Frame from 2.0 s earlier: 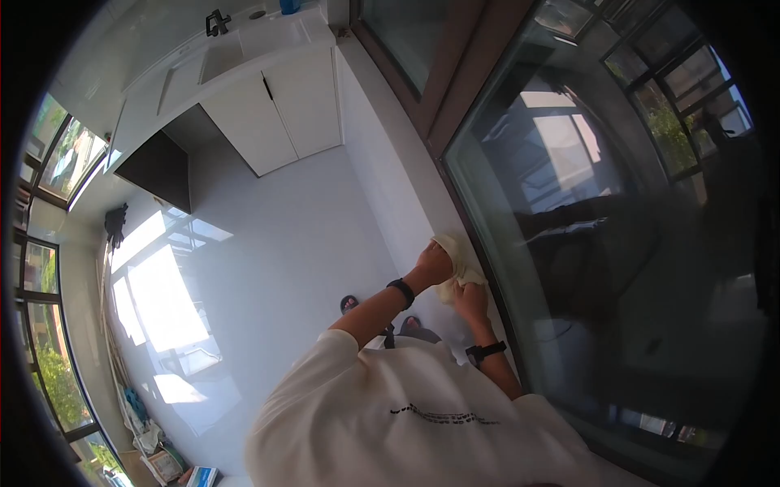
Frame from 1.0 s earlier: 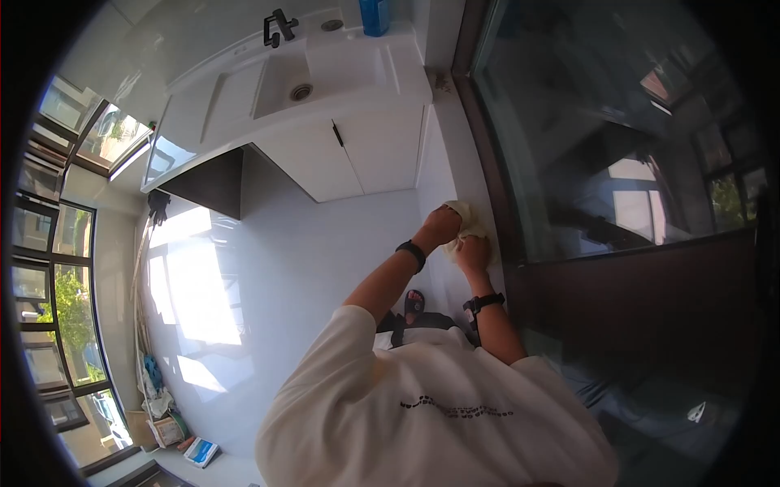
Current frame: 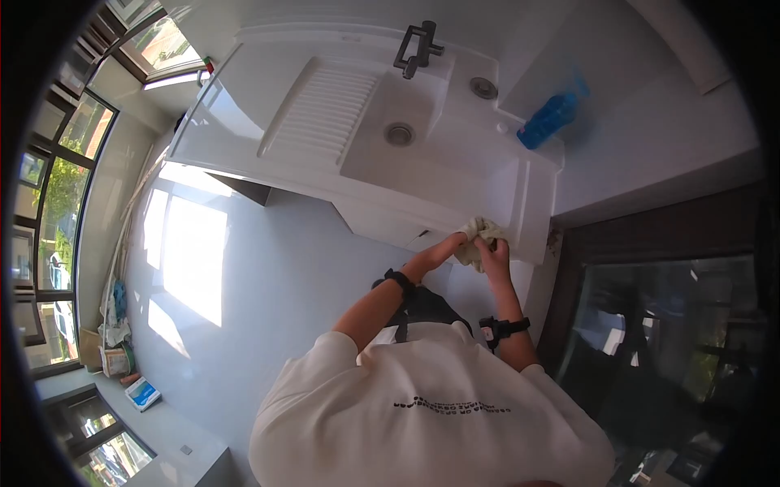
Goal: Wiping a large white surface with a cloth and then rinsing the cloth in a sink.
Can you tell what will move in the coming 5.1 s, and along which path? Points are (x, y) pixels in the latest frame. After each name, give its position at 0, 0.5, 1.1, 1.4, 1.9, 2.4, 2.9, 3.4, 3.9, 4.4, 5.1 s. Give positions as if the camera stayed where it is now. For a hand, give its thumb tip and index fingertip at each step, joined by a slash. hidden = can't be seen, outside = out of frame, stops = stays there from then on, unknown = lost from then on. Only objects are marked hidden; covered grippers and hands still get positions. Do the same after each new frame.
pale yellow cloth: (479, 240) (366, 139) (346, 125) (374, 119) (403, 123) (413, 120) (389, 115) (395, 105) (389, 122) (369, 123) (394, 126)
dark metal faucet handle: (436, 50) (436, 50) (431, 49) (433, 47) (420, 24) stops
left hand: (462, 239)/(469, 246) (337, 121)/(354, 115) (342, 99)/(338, 111) (360, 101)/(364, 112) (387, 109)/(390, 119) (411, 108)/(406, 117) (395, 119)/(393, 111) (385, 117)/(383, 116) (386, 117)/(380, 120) (382, 119)/(381, 114) (384, 131)/(380, 131)
right hand: (471, 237)/(477, 231) (409, 105)/(395, 103) (432, 61)/(437, 54) (438, 69)/(445, 67) (413, 120)/(405, 128) (429, 117)/(408, 110) (408, 118)/(395, 119) (396, 107)/(391, 117) (393, 115)/(400, 125) (404, 107)/(403, 121) (387, 113)/(393, 120)

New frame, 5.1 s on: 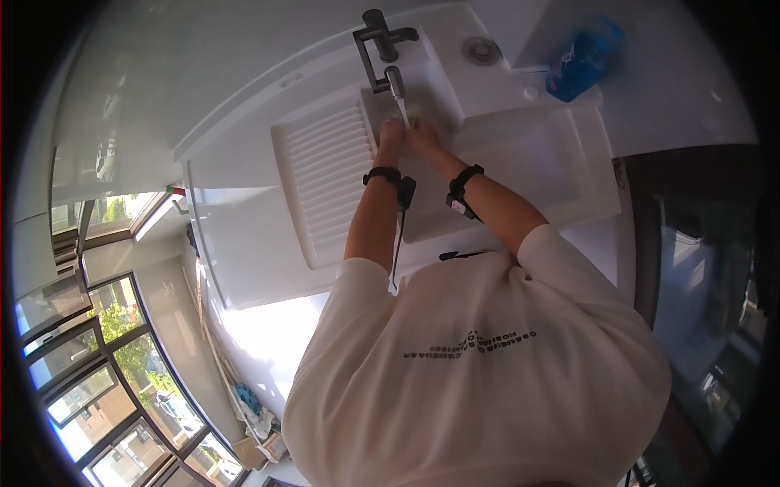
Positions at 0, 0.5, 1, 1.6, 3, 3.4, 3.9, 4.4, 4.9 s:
pale yellow cloth: (408, 124) (415, 134) (425, 139) (436, 143) (413, 148) (429, 143) (433, 132) (437, 123) (419, 129)
left hand: (399, 129)/(394, 130) (402, 141)/(407, 145) (412, 117)/(409, 130) (425, 114)/(429, 120) (406, 119)/(401, 124) (426, 114)/(417, 120) (410, 112)/(423, 114) (423, 106)/(444, 108) (410, 110)/(414, 119)
right hand: (400, 125)/(408, 124) (413, 125)/(417, 135) (423, 113)/(408, 124) (436, 122)/(427, 125) (414, 119)/(401, 123) (431, 117)/(421, 127) (452, 122)/(451, 116) (435, 116)/(434, 99) (428, 107)/(411, 113)

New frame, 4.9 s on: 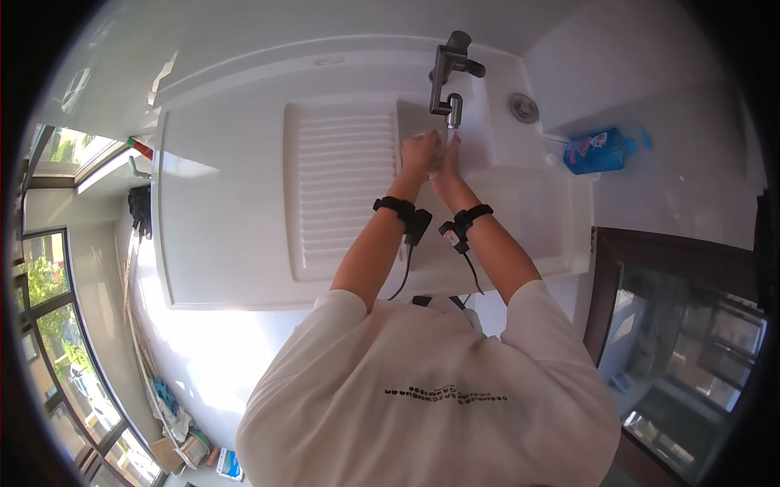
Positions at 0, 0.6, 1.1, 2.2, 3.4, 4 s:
pale yellow cloth: (435, 153) (445, 152) (422, 156) (475, 208) (474, 203) (490, 212)
left hand: (436, 133)/(433, 141) (439, 130)/(435, 143) (405, 129)/(416, 133) (454, 240)/(483, 193) (467, 206)/(467, 195) (476, 204)/(487, 194)
right hand: (451, 134)/(429, 134) (455, 134)/(448, 146) (476, 81)/(477, 73) (471, 210)/(465, 195) (475, 220)/(479, 210) (488, 224)/(480, 206)

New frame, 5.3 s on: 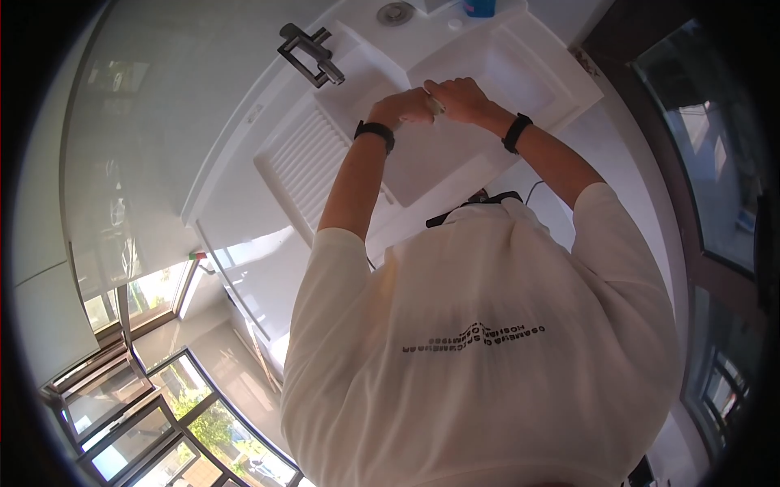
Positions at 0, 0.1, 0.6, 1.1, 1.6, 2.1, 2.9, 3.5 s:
pale yellow cloth: (434, 106) (438, 106) (442, 78) (451, 92) (465, 128) (443, 95) (435, 92) (495, 150)
left hand: (429, 121)/(424, 113) (431, 125)/(425, 118) (456, 100)/(454, 78) (457, 117)/(450, 75) (450, 113)/(475, 83) (430, 104)/(433, 83) (425, 109)/(426, 87) (497, 175)/(497, 132)
right hand: (449, 103)/(437, 88) (448, 103)/(436, 89) (451, 81)/(452, 62) (467, 79)/(449, 86) (459, 116)/(438, 122) (448, 121)/(448, 113) (436, 110)/(440, 91) (493, 175)/(487, 131)

